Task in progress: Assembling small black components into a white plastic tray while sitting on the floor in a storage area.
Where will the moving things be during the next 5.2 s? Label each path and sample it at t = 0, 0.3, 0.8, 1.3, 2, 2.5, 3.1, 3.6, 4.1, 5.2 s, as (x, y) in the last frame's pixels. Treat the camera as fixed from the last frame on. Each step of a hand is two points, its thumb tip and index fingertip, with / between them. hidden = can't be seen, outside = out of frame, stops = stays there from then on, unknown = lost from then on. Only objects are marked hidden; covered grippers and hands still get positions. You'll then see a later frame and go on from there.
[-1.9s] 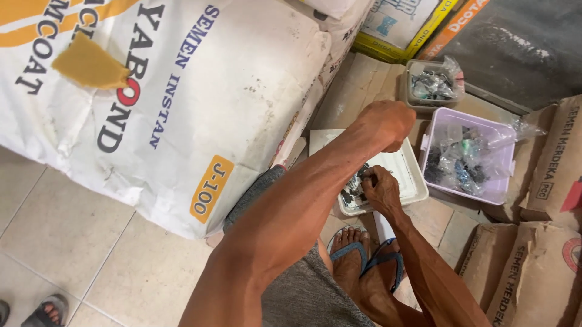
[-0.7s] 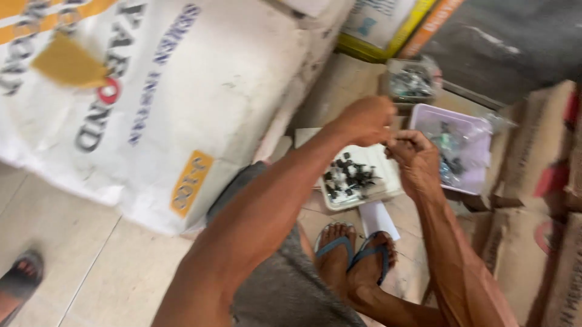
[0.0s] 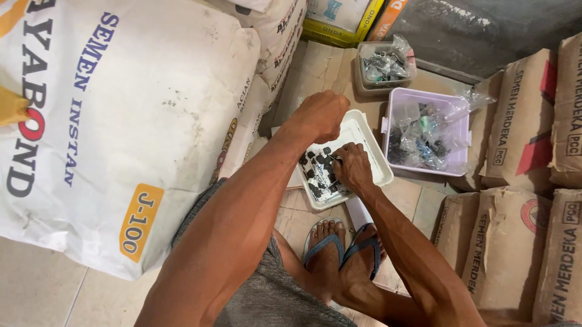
silver roofing nail: hidden hidden hidden hidden hidden hidden (360, 169) (364, 147) (360, 146) hidden
left hand: (330, 120)/(332, 125) (329, 124)/(330, 129) (324, 127)/(327, 127) (326, 131)/(328, 129) (320, 127)/(325, 131) (324, 131)/(326, 133) (327, 128)/(326, 132) (336, 127)/(342, 127) (347, 133)/(353, 138) (332, 149)/(331, 140)
right hand: (337, 162)/(335, 157) (337, 161)/(337, 158) (352, 174)/(351, 170) (343, 179)/(343, 176) (360, 179)/(357, 170) (359, 180)/(357, 177) (359, 174)/(358, 169) (368, 149)/(366, 140) (357, 148)/(361, 136) (351, 190)/(352, 191)

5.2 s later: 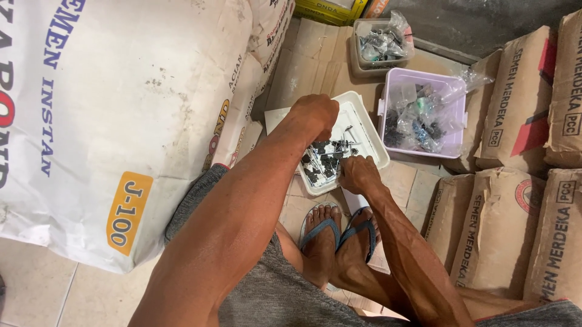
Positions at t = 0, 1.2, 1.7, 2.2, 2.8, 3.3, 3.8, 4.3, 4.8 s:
silver roofing nail: hidden (362, 142) (393, 123) (399, 101) (378, 111) (364, 123) hidden hidden hidden
silver roofing nail: hidden hidden hidden hidden hidden hidden hidden (352, 150) (356, 127)
left hand: (325, 136)/(324, 126) (329, 130)/(324, 129) (363, 114)/(361, 115) (354, 107)/(355, 101) (354, 111)/(359, 109) (352, 117)/(361, 121) (320, 135)/(321, 128) (326, 136)/(326, 127) (350, 108)/(352, 112)
right hand: (344, 177)/(345, 178) (349, 144)/(349, 145) (372, 111)/(371, 116) (401, 104)/(388, 92) (379, 113)/(366, 106) (362, 125)/(365, 112) (345, 154)/(342, 149) (345, 153)/(342, 151) (359, 125)/(359, 123)

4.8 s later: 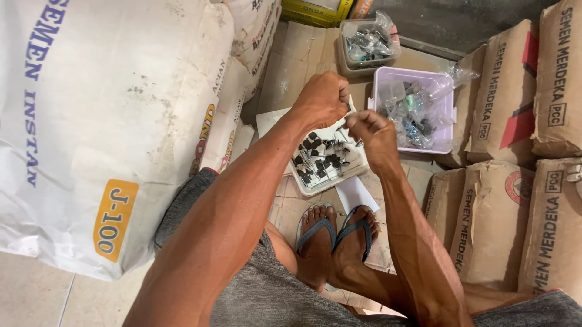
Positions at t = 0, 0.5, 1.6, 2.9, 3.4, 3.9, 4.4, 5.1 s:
left hand: (340, 106)/(342, 110) (323, 106)/(329, 109) (323, 111)/(327, 114) (307, 129)/(312, 127) (312, 131)/(312, 127) stops
right hand: (349, 122)/(350, 120) (328, 170)/(330, 171) (351, 144)/(347, 140) (356, 143)/(360, 137) (334, 155)/(332, 151) (342, 156)/(339, 151) (346, 152)/(343, 144) (335, 147)/(335, 143)

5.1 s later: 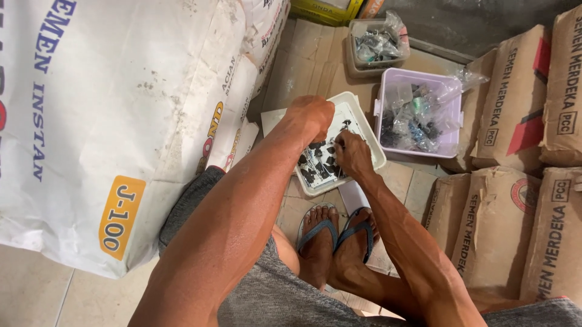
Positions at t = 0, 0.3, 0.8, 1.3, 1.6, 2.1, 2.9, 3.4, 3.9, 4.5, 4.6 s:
silver roofing nail: hidden hidden (366, 109) (385, 106) (375, 111) (370, 115) (355, 118) (366, 144) hidden hidden hidden
left hand: (316, 133)/(318, 130) (320, 138)/(323, 131) (357, 105)/(350, 122) (351, 106)/(356, 105) (348, 111)/(355, 109) (347, 110)/(350, 110) (345, 113)/(351, 117) (316, 130)/(319, 127) stops
right hand: (338, 148)/(338, 144) (337, 151)/(335, 150) (356, 116)/(361, 115) (374, 110)/(399, 99) (370, 113)/(382, 100) (366, 115)/(375, 107) (351, 124)/(358, 109) (375, 143)/(372, 133) (346, 160)/(342, 159) (334, 162)/(330, 160) (334, 163)/(332, 160)

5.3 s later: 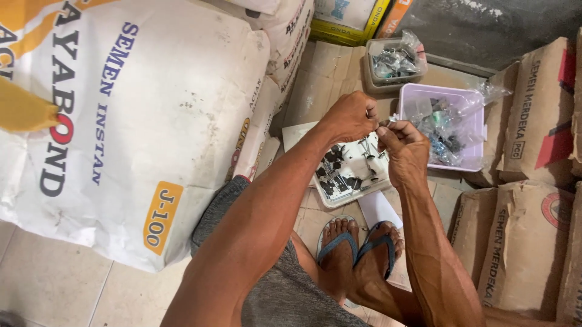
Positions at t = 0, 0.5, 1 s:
silver roofing nail: (389, 121) (381, 129) (393, 128)
right hand: (380, 130)/(386, 126) (386, 124)/(410, 110) (390, 123)/(400, 119)

